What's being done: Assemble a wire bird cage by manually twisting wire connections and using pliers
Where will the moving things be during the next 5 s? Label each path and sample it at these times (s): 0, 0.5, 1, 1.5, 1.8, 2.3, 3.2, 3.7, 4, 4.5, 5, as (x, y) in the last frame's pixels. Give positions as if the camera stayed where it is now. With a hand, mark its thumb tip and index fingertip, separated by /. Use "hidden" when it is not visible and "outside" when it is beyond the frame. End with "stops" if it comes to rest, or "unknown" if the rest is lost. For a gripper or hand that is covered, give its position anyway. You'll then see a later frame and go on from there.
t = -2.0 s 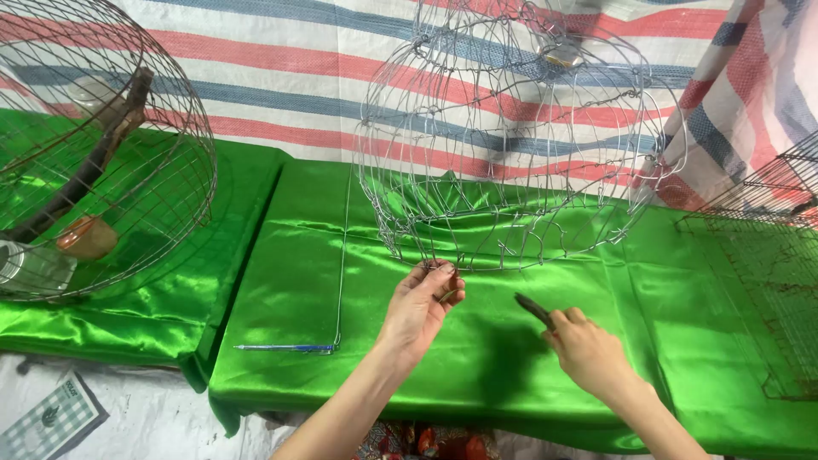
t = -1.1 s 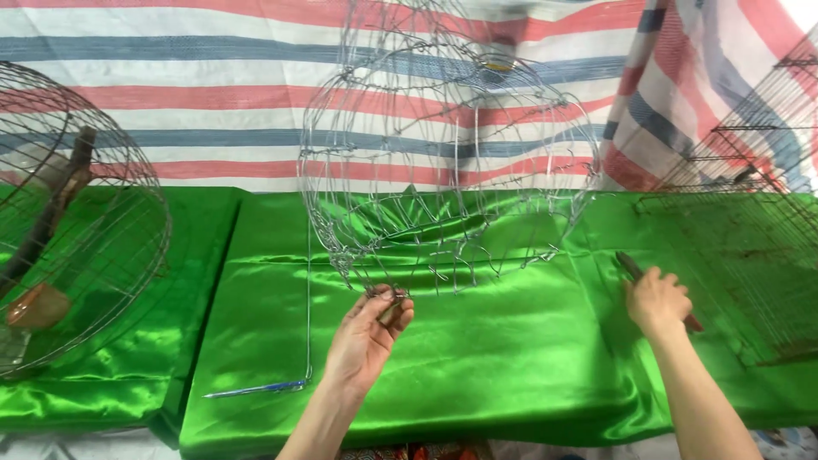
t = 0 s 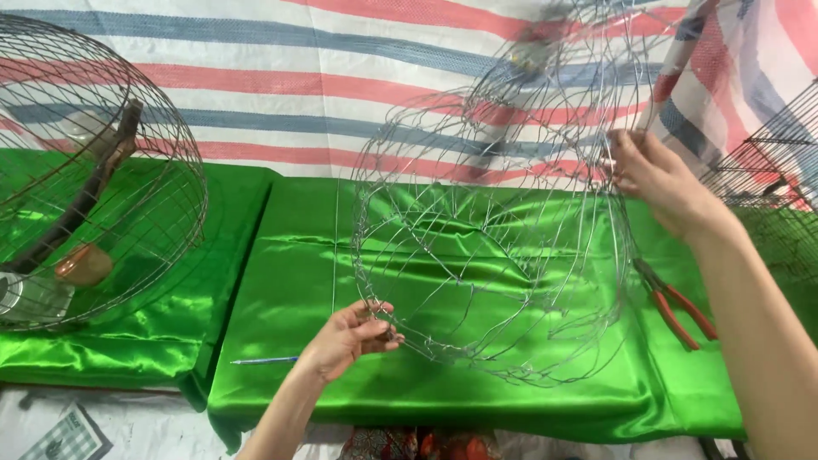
silver wire bird cage frame: (505, 217) (485, 235) (487, 233) (471, 195) (472, 201) (483, 205) (481, 211) (482, 210) (478, 210) stops
left hand: (383, 326)/(390, 308) (352, 336)/(364, 317) (332, 253)/(338, 234) (351, 236)/(351, 216) (372, 237)/(348, 214) (532, 217)/(527, 172) (509, 220)/(501, 213) (509, 232)/(515, 201) (446, 126)/(428, 71) (450, 130)/(442, 136) (442, 129)/(436, 138)
right hand: (619, 142)/(605, 137) (570, 160)/(600, 123) (624, 112)/(617, 128) (589, 74)/(579, 78) (601, 79)/(581, 98) (616, 81)/(586, 89) (588, 96)/(614, 125) (564, 199)/(563, 210) (538, 190)/(549, 202) (545, 192)/(562, 200) (545, 199)/(566, 204)

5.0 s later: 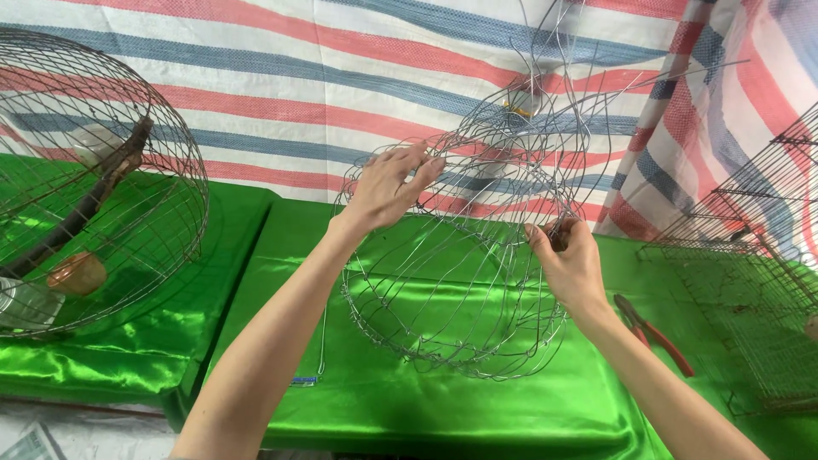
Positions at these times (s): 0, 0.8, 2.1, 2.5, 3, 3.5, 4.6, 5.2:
left hand: (439, 161)/(433, 169) (444, 167)/(439, 173) (429, 159)/(433, 165) (423, 164)/(430, 172) (422, 170)/(428, 165) (427, 172)/(431, 164) stops
right hand: (530, 229)/(550, 235) (538, 229)/(551, 239) (566, 226)/(552, 233) (577, 242)/(579, 227) (545, 231)/(560, 211) (540, 228)/(541, 197) (535, 219)/(541, 208) (540, 217)/(544, 203)

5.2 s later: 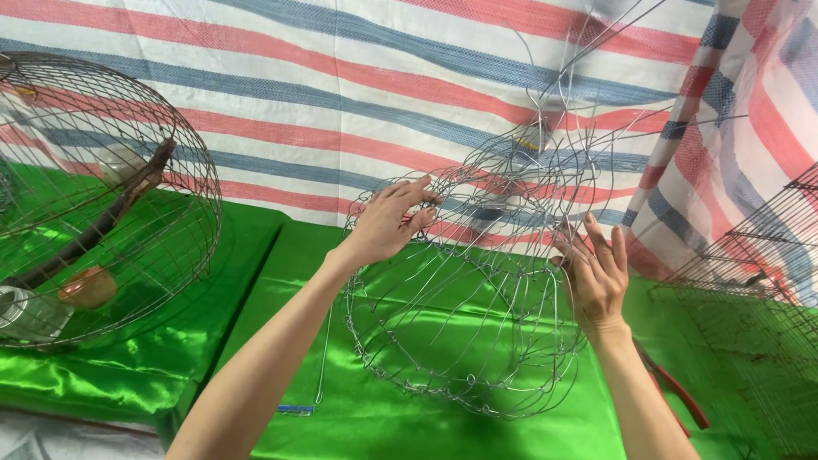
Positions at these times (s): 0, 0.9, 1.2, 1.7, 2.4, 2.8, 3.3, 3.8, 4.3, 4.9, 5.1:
left hand: (435, 210)/(440, 200) (398, 194)/(405, 184) (394, 201)/(400, 184) (397, 172)/(393, 164) (400, 189)/(400, 178) (370, 184)/(371, 162) (312, 280)/(324, 275) (351, 386)/(359, 368) (360, 385)/(364, 362) stops
right hand: (550, 257)/(555, 242) (616, 269)/(606, 256) (606, 269)/(589, 261) (621, 303)/(603, 292) (605, 332)/(593, 324) (597, 336)/(595, 322) (594, 354)/(594, 338) (513, 451)/(504, 442) (383, 424)/(390, 393) (388, 401)/(389, 383) (389, 403)/(390, 382)

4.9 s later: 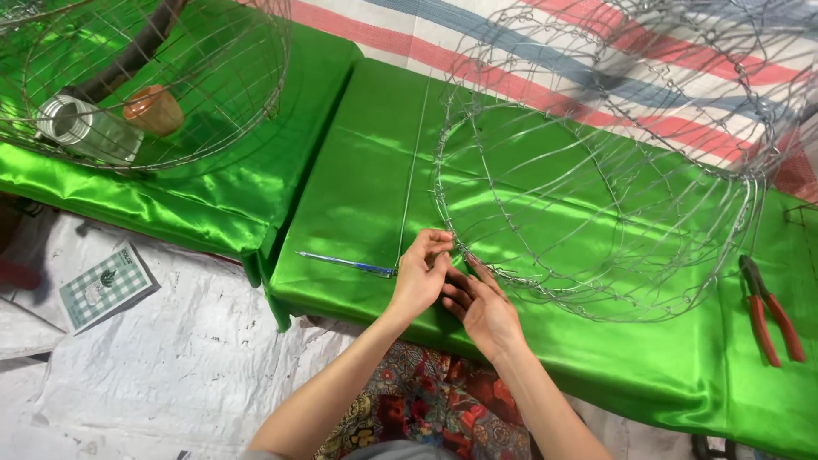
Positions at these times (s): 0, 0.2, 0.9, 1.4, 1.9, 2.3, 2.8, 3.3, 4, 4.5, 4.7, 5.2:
silver wire bird cage frame: (601, 153) (604, 155) (607, 153) (605, 156) (605, 154) (603, 154) (601, 155) (602, 150) (633, 116) (659, 111) (654, 107) (630, 100)
left hand: (446, 256)/(452, 237) (447, 254)/(447, 233) (468, 269)/(462, 255) (473, 266)/(473, 255) (475, 266)/(472, 251) (476, 264)/(471, 248) (476, 267)/(474, 252) (475, 264)/(477, 245) (514, 215)/(517, 206) (510, 222)/(536, 181) (521, 242)/(531, 177) (470, 225)/(470, 199)
right hand: (469, 278)/(470, 260) (470, 281)/(471, 260) (466, 284)/(470, 261) (467, 288)/(474, 267) (467, 289)/(473, 266) (469, 287)/(476, 268) (469, 287)/(474, 267) (535, 305)/(533, 289) (571, 267)/(570, 266) (579, 262)/(581, 259) (585, 261)/(587, 255) (590, 251)/(596, 247)

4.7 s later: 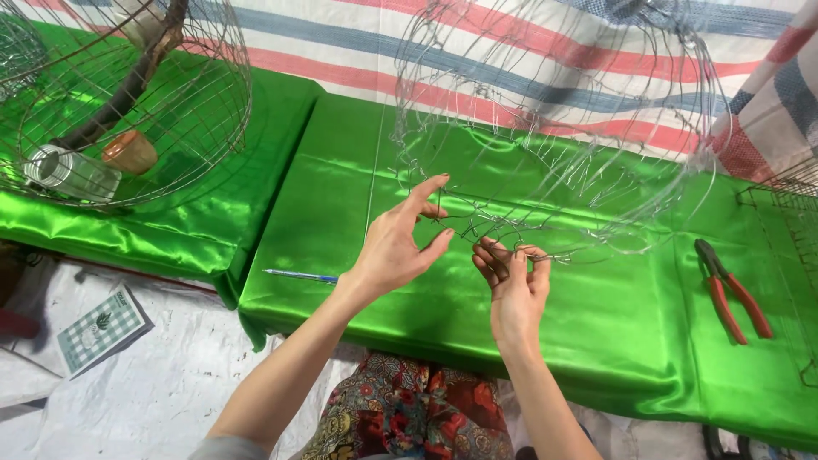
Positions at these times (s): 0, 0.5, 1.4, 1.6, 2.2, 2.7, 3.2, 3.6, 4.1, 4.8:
silver wire bird cage frame: (560, 109) (544, 105) stops
left hand: (446, 237)/(444, 177) (411, 229)/(407, 205) (417, 225)/(425, 208) (417, 226)/(426, 208) (419, 231)/(414, 217) (430, 232)/(443, 225) (430, 231)/(437, 215) (429, 232)/(434, 216) (429, 234)/(433, 217) (420, 232)/(434, 218)

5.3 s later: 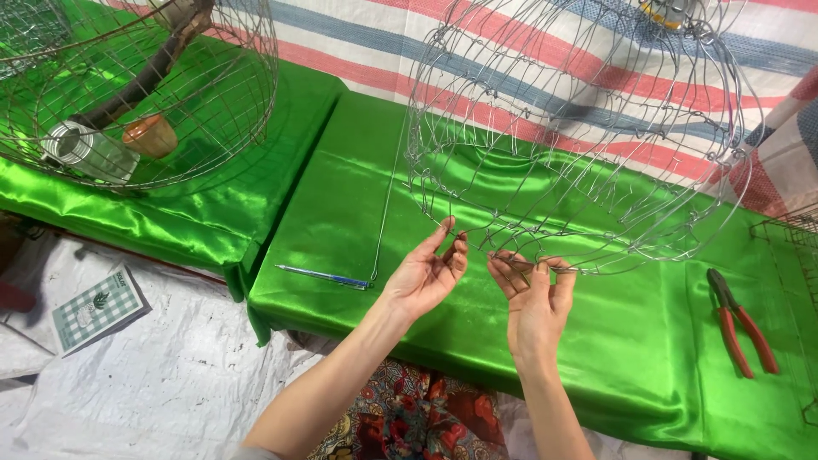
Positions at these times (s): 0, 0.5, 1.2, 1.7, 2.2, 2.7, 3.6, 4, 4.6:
silver wire bird cage frame: (580, 128) (579, 129) (581, 128) (581, 128) (596, 132) (601, 159) (602, 175) stops
red-handled pliers: (736, 317) (736, 317) (736, 317) (736, 317) (736, 317) (736, 317) (746, 318) (742, 313) (759, 413)
left hand: (442, 233)/(452, 221) (458, 224)/(445, 199) (457, 207)/(463, 195) (444, 222)/(445, 206) (490, 253)/(496, 224) (521, 298)/(528, 291) (534, 318)/(533, 309) stops
right hand: (543, 264)/(546, 260) (546, 265)/(549, 259) (546, 266)/(548, 261) (566, 271)/(568, 263) (600, 283)/(605, 274) (602, 293)/(594, 289) (730, 325)/(763, 340) (730, 335)/(756, 325) (754, 455)/(721, 401)

